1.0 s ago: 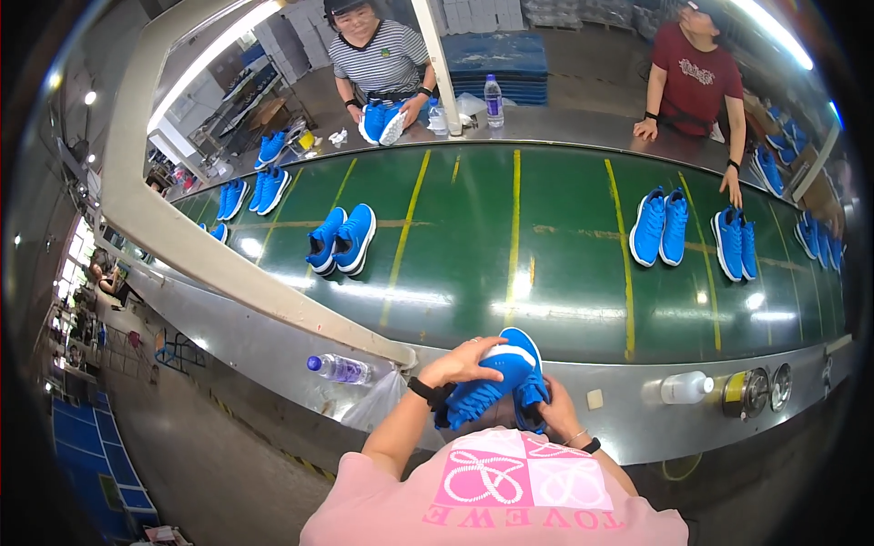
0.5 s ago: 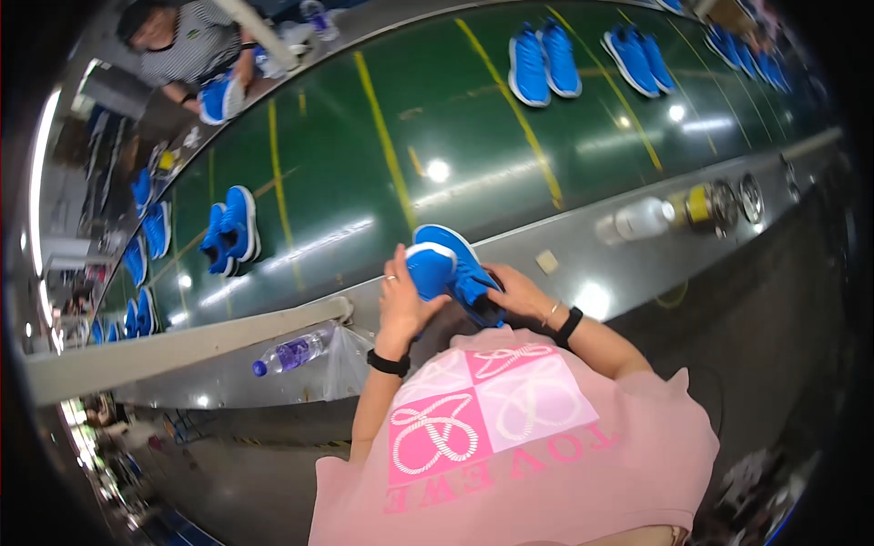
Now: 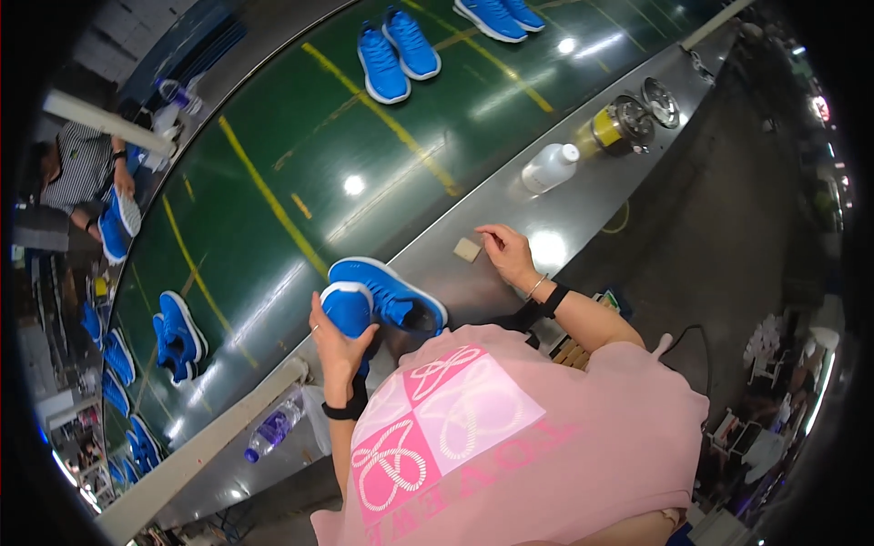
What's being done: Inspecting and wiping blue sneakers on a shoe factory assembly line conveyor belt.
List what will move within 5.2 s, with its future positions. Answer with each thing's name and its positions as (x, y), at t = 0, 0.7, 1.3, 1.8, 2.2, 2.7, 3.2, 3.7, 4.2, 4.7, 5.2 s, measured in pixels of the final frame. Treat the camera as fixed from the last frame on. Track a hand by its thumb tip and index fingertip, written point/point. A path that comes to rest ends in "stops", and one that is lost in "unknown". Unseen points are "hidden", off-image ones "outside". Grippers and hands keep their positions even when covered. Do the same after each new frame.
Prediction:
blue sneaker with white sole: (347, 310) (344, 315) (351, 310) (354, 310) (356, 308) (352, 306) (358, 309) (354, 305) (357, 305) (365, 299) (365, 294)
small white wiping cloth: hidden hidden hidden hidden hidden hidden hidden (506, 102) (341, 298) (345, 292) (354, 292)
left hand: (373, 329)/(314, 293) (369, 332)/(311, 298) (375, 329)/(320, 292) (376, 329)/(321, 290) (379, 329)/(323, 290) (375, 327)/(320, 290) (381, 323)/(325, 289) (376, 320)/(318, 288) (383, 318)/(321, 290) (390, 312)/(330, 283) (393, 307)/(329, 280)
right hand: (486, 237)/(480, 230) (654, 114)/(655, 105) (652, 116)/(655, 115) (653, 115)/(656, 115) (653, 115)/(656, 116) (648, 115)/(652, 115) (650, 113)/(653, 116) (512, 106)/(506, 99) (360, 291)/(348, 290) (358, 286)/(352, 284) (366, 281)/(360, 283)

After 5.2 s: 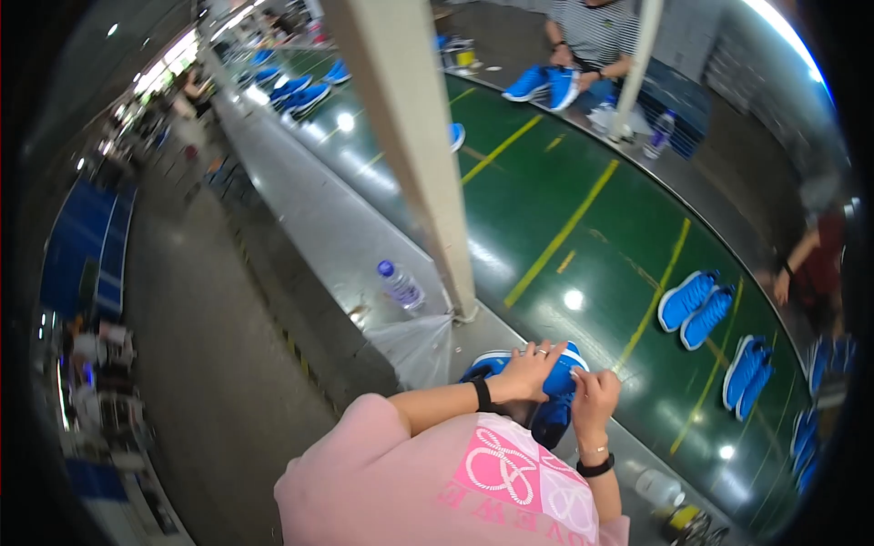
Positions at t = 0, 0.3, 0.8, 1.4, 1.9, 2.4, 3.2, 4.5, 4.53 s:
blue sneaker with white sole: (553, 371) (546, 373) (547, 375) (552, 369) (516, 361) (513, 361) (543, 377) (532, 253) (532, 253)
blue sneaker with white sole: (553, 414) (553, 414) (553, 414) (553, 414) (553, 414) (554, 394) (576, 401) (565, 277) (565, 277)
small white wiping cloth: (575, 373) (570, 348) (569, 360) (603, 436) (600, 443) (607, 447) stops
left hand: (541, 396)/(564, 338) (542, 396)/(562, 337) (544, 398)/(562, 340) (537, 390)/(551, 331) (515, 349)/(501, 330) (483, 389)/(490, 350) (538, 357)/(534, 344) (506, 363)/(511, 356) (501, 371)/(506, 365)
right hand: (578, 378)/(578, 374) (576, 350)/(578, 346) (576, 363)/(576, 358) (604, 441)/(607, 437) (594, 441)/(602, 434) (545, 418)/(565, 393) (591, 396)/(588, 387) (499, 388)/(502, 393) (499, 389)/(499, 397)

